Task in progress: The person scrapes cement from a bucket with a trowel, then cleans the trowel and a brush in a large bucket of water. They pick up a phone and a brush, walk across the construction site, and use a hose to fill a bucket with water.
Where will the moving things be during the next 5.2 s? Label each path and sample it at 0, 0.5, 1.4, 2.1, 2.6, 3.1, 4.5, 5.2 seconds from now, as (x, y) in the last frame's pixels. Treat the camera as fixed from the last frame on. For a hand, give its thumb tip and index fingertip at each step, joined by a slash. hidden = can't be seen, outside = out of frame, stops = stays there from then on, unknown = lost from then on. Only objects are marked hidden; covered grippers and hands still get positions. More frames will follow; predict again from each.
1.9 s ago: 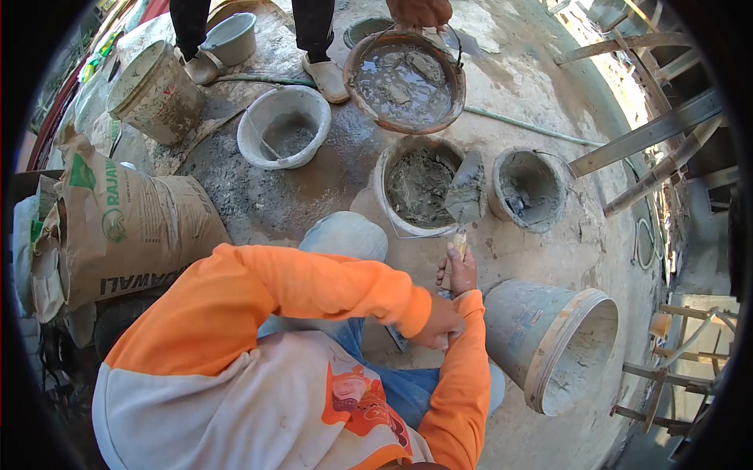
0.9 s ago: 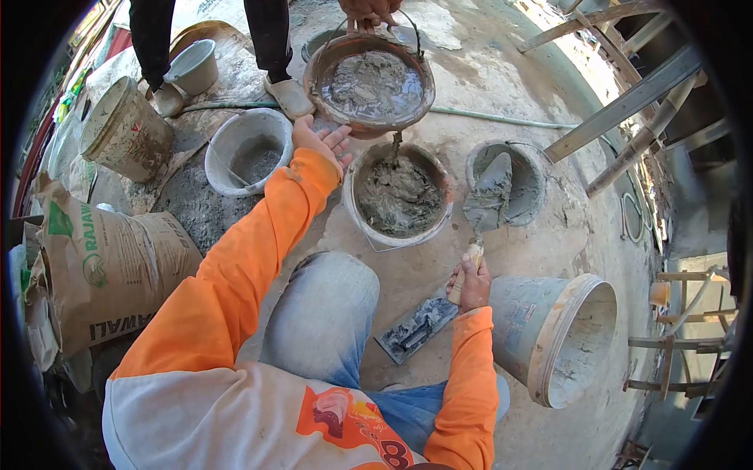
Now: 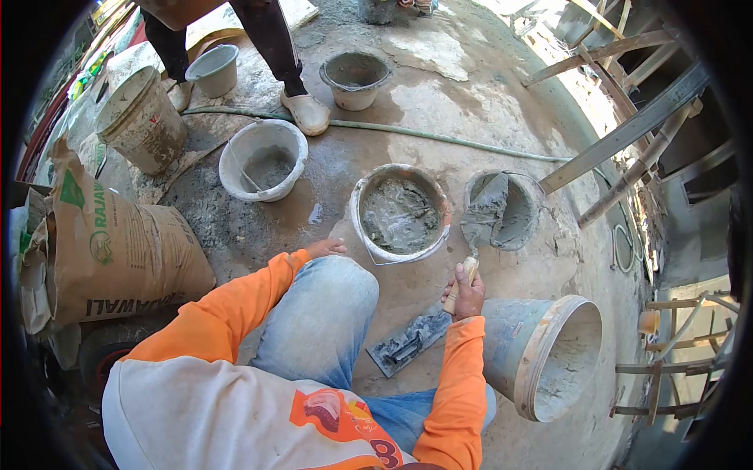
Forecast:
pointed trowel with wooden handle: (481, 226) (492, 247) (411, 251) (401, 224) (427, 259) (407, 259) (610, 282) (614, 329)
white mixing bucket of wet cement: (400, 213) (385, 207) (369, 199) (370, 199) (371, 199) (368, 197) (372, 203) (372, 203)
small dark rectangular float: hidden hidden hidden hidden hidden hidden (499, 230) (454, 311)
left hand: (341, 234)/(344, 244) (336, 191)/(340, 200) (329, 164)/(328, 177) (330, 164)/(329, 175) (328, 164)/(328, 178) (328, 163)/(326, 179) (496, 220)/(493, 214) (442, 301)/(444, 303)
right hand: (460, 262)/(460, 266) (466, 284)/(469, 285) (421, 278)/(433, 283) (408, 261)/(419, 253) (434, 299)/(442, 290) (422, 297)/(437, 288) (574, 311)/(565, 313) (597, 342)/(583, 337)

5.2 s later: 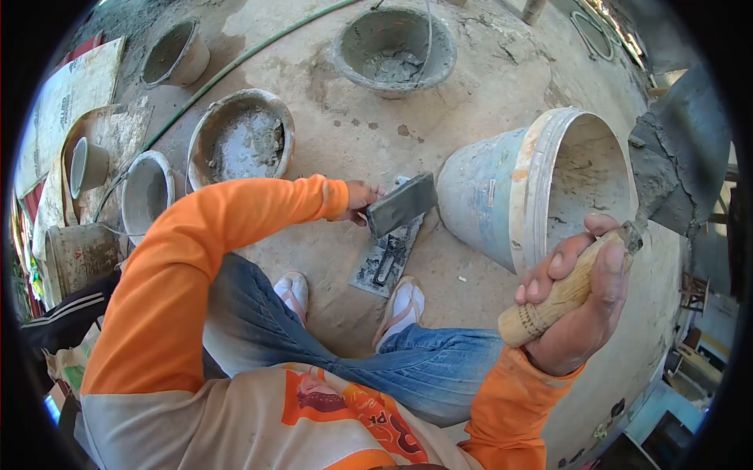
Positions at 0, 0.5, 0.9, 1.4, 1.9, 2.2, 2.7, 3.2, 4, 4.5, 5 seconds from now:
pointed trowel with wooden handle: (659, 194) (659, 137) (675, 138) (613, 99) (311, 67) (186, 67) (59, 187) (86, 108) (90, 96) (88, 98) (115, 102)
cement-coated bucket with dark gray interior: (394, 51) (394, 51) (389, 44) (385, 47) (258, 42) (156, 83) (87, 144) (103, 122) (109, 107) stops
small dark rectangular float: (401, 203) (422, 235) (422, 235) (422, 235) (422, 235) hidden hidden hidden hidden hidden hidden
left hand: (381, 200)/(388, 198) (390, 117)/(357, 120) (416, 51)/(368, 89) (336, 39)/(329, 57) (161, 59)/(171, 53) (76, 140)/(78, 120) (37, 212)/(47, 226) (46, 188)/(57, 207) (52, 179)/(60, 193) (49, 183)/(58, 189) (56, 175)/(67, 192)
right hand: (627, 245)/(593, 215) (602, 213)/(574, 184) (625, 184)/(601, 171) (580, 193)/(562, 173) (317, 136)/(331, 131) (177, 89)/(198, 90) (93, 190)/(98, 171) (116, 138)/(124, 109) (125, 135)/(133, 106) (120, 137)/(125, 104) (142, 137)/(149, 103)

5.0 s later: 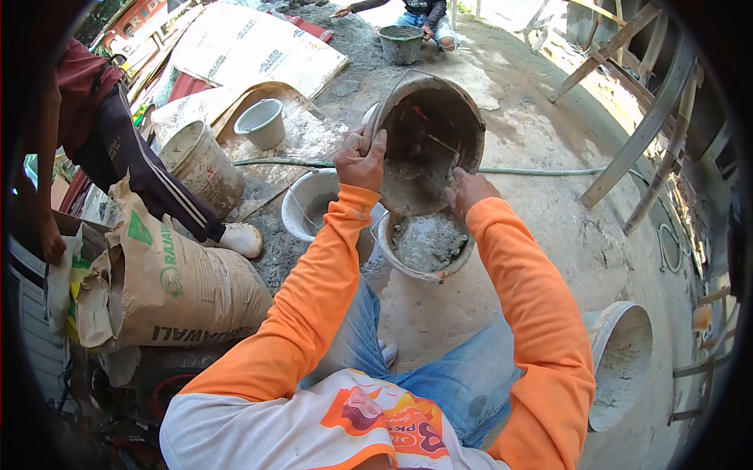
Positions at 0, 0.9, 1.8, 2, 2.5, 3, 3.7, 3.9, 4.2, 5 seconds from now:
pointed trowel with wooden handle: (444, 148) (445, 148) (468, 167) (462, 186) (436, 208) (418, 228) (443, 241) (447, 238) (456, 239) (407, 160)
cement-coated bucket with dark gray interior: (424, 143) (422, 141) (431, 159) (441, 161) (438, 171) (427, 166) (409, 164) (400, 164) (390, 162) (405, 169)
left hand: (381, 131)/(371, 149) (380, 133)/(373, 145) (414, 153)/(399, 160) (420, 160)/(404, 166) (405, 182)/(391, 186) (404, 188)/(396, 189) (386, 174)/(377, 179) (371, 170)/(363, 180) (353, 169)/(345, 181) (370, 168)/(360, 181)
right hand: (450, 188)/(459, 173) (453, 189)/(463, 179) (467, 179)/(479, 175) (468, 193)/(470, 184) (446, 219)/(441, 218) (441, 230)/(431, 241) (461, 267)/(470, 261) (464, 267)/(474, 262) (471, 270)/(481, 263) (415, 203)/(426, 180)

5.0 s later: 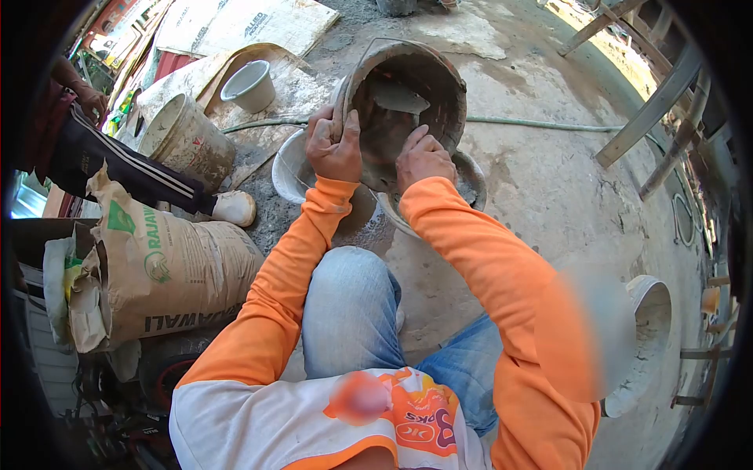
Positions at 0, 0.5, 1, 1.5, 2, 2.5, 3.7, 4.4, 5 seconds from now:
pointed trowel with wooden handle: (404, 103) (421, 112) (445, 97) (405, 139) (431, 113) (443, 85) (428, 73) (408, 114) (421, 80)
cement-coated bucket with dark gray interior: (400, 112) (413, 103) (423, 107) (405, 97) (412, 103) (417, 101) (403, 92) (391, 92) (393, 91)
left hand: (356, 114)/(346, 129) (368, 110)/(356, 123) (367, 108)/(363, 112) (351, 103)/(340, 126) (350, 112)/(346, 121) (351, 105)/(351, 109) (336, 94)/(326, 121) (328, 97)/(320, 122) (341, 98)/(328, 123)
right hand: (416, 153)/(428, 126) (427, 159)/(442, 136) (446, 146)/(454, 143) (437, 172)/(448, 161) (454, 153)/(459, 146) (453, 140)/(459, 124) (446, 131)/(457, 110) (450, 155)/(451, 129) (442, 136)/(450, 122)

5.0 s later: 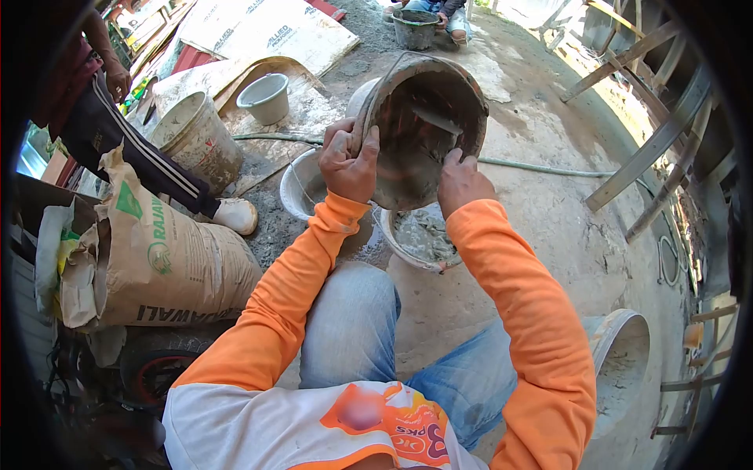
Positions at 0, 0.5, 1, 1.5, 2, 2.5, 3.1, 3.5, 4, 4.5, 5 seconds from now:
pointed trowel with wooden handle: (441, 122) (417, 165) (437, 171) (406, 192) (483, 220) (460, 231) (474, 232) (472, 232) (465, 240) (474, 233) (446, 187)
cement-coated bucket with dark gray interior: (419, 130) (417, 134) (426, 152) (423, 159) (330, 133) (318, 127) (317, 182) (323, 172) (374, 57) (404, 92) (404, 92)
white bucket with wire handle: (305, 187) (305, 187) (305, 187) (305, 187) (305, 187) (305, 187) (305, 187) (319, 202) (384, 84) (405, 112) (405, 112)
left hand: (373, 129)/(358, 149) (370, 135)/(356, 154) (394, 148)/(378, 158) (372, 150)/(355, 167) (276, 130)/(281, 144) (246, 139)/(249, 158) (279, 188)/(263, 213) (295, 187)/(297, 196) (353, 61)/(359, 70) (373, 155)/(369, 167) (364, 197)/(365, 204)
right hand: (453, 175)/(460, 163) (445, 198)/(454, 182) (445, 203)/(450, 196) (441, 217)/(416, 221) (499, 254)/(491, 253) (474, 264)/(481, 252) (473, 270)/(484, 260) (472, 272)/(482, 262) (468, 283)/(479, 275) (474, 276)/(485, 267) (464, 199)/(473, 197)

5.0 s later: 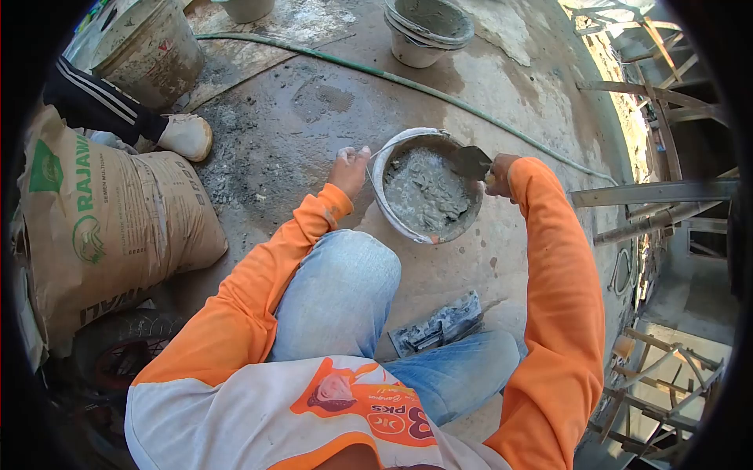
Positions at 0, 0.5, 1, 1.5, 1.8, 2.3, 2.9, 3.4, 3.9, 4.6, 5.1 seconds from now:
pointed trowel with wooden handle: (471, 163) (431, 168) (436, 138) (415, 163) (412, 180) (431, 183) (419, 197) (415, 200) (452, 164) (449, 144) (452, 200)
left hand: (363, 144)/(359, 149) (422, 332)/(416, 326) (461, 300)/(457, 296) (466, 302)/(462, 298) (466, 298)/(463, 292) (459, 306)/(457, 301) (456, 300)/(457, 292) (452, 309)/(454, 303) (453, 348)/(458, 340) (379, 154)/(364, 172) (375, 152)/(364, 172)
right hand: (490, 187)/(497, 185) (438, 201)/(443, 204) (477, 154)/(473, 147) (433, 182)/(438, 180) (436, 219)/(441, 197) (452, 211)/(458, 204) (432, 224)/(437, 210) (431, 237)/(438, 218) (502, 203)/(499, 183) (484, 165)/(471, 154) (487, 194)/(479, 202)

